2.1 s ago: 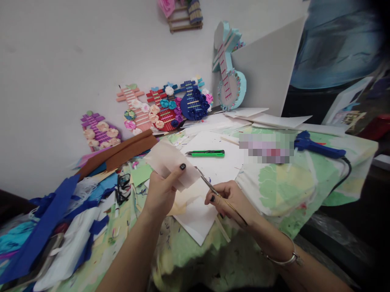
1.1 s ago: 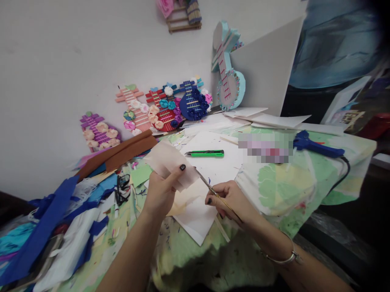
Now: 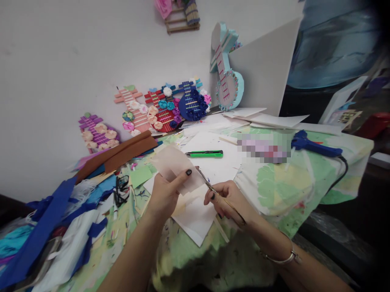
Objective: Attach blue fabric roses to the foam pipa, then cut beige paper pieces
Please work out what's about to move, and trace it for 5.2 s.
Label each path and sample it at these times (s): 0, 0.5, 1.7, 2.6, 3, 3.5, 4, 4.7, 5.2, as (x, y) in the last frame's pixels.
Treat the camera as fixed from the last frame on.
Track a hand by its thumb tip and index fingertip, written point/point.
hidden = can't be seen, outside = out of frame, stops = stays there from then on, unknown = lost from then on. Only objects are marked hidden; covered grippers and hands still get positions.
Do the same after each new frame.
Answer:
beige paper piece: (177, 166) (178, 166) (184, 171) (185, 171) (187, 174) (183, 174) stops
left hand: (192, 171)/(191, 165) (192, 171)/(190, 165) (196, 173)/(195, 167) (198, 173)/(197, 167) (201, 177)/(198, 172) (194, 172)/(193, 169) (191, 171)/(190, 166) (193, 172)/(190, 166) (195, 172)/(189, 166)
right hand: (206, 195)/(206, 207) (203, 195)/(206, 206) (207, 190)/(206, 204) (205, 191)/(208, 200) (210, 195)/(212, 200) (203, 193)/(210, 203) (201, 194)/(207, 206) (197, 196)/(209, 207) (198, 196)/(210, 208)

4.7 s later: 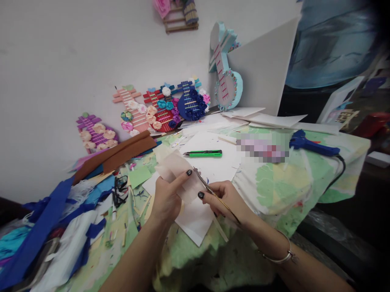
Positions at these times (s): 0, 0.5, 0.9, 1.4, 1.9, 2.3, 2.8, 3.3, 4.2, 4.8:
beige paper piece: (180, 172) (181, 173) (180, 174) (178, 173) (176, 173) (176, 173) (176, 173) (178, 174) (181, 179) (180, 180)
right hand: (197, 196)/(208, 207) (197, 196)/(209, 207) (196, 198)/(210, 208) (195, 197)/(211, 206) (196, 197)/(213, 205) (196, 195)/(214, 204) (194, 197)/(213, 205) (197, 193)/(212, 202) (199, 194)/(213, 203) (194, 196)/(206, 198)

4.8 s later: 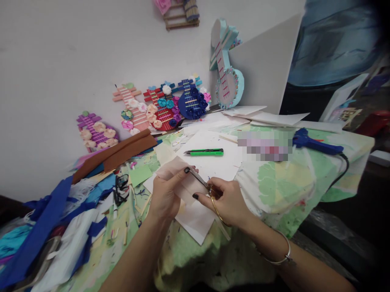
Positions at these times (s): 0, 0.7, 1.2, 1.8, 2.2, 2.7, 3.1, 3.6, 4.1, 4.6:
beige paper piece: (182, 178) (183, 178) (183, 179) (184, 180) (186, 176) (200, 189) (180, 168) (170, 163) stops
gold-handled scissors: (208, 187) (208, 186) (208, 186) (215, 184) (221, 176) (227, 164) (226, 170) (208, 182) (208, 184) (211, 188)
left hand: (190, 167)/(187, 164) (190, 169)/(188, 165) (191, 168)/(189, 165) (189, 167)/(185, 164) (166, 158)/(182, 163) (205, 185)/(211, 180) (198, 172)/(193, 169) (187, 164)/(182, 161) stops
right hand: (196, 195)/(208, 197) (194, 193)/(209, 195) (193, 196)/(209, 196) (200, 189)/(209, 193) (212, 182)/(210, 181) (215, 167)/(211, 165) (213, 172)/(210, 170) (205, 189)/(207, 182) (202, 192)/(207, 193) (201, 194)/(207, 202)

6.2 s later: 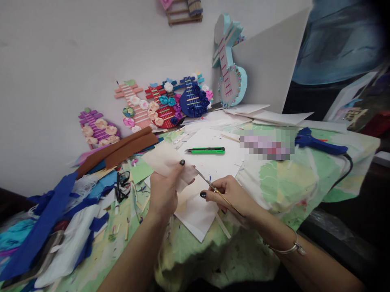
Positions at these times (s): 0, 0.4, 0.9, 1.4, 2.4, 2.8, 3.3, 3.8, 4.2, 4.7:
right hand: (201, 195)/(214, 205) (200, 195)/(214, 205) (202, 192)/(210, 202) (199, 195)/(208, 202) (201, 190)/(211, 196) (201, 191)/(213, 199) (200, 191)/(214, 200) (199, 192)/(218, 200) (199, 193)/(210, 199) (198, 192)/(211, 199)

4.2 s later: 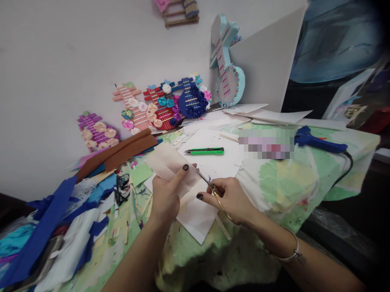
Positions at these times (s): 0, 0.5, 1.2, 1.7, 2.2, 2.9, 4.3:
right hand: (198, 195)/(210, 200) (197, 194)/(211, 201) (199, 193)/(215, 200) (198, 197)/(211, 203) (198, 194)/(208, 202) (201, 190)/(210, 200) (200, 192)/(215, 188)

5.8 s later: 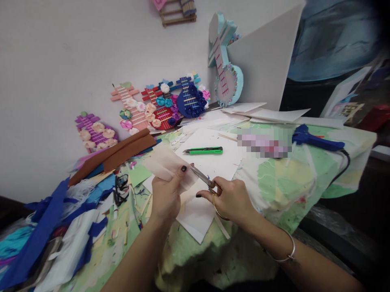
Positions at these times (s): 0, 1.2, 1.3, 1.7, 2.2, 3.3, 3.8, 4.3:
beige paper piece: (171, 166) (171, 165) (171, 165) (171, 166) (171, 165) (172, 166) (175, 165) (172, 176)
gold-handled scissors: (210, 182) (210, 183) (210, 183) (212, 184) (211, 186) (212, 185) (216, 182) (222, 172)
left hand: (187, 165)/(182, 160) (193, 169)/(185, 159) (192, 169)/(185, 159) (193, 169)/(185, 161) (192, 169)/(185, 161) (193, 170)/(185, 161) (192, 168)/(188, 164) (179, 169)/(177, 171)
right hand: (198, 193)/(211, 189) (198, 193)/(211, 188) (198, 192)/(211, 188) (197, 194)/(210, 192) (197, 195)/(209, 196) (198, 195)/(211, 197) (203, 187)/(210, 194) (214, 180)/(215, 178)

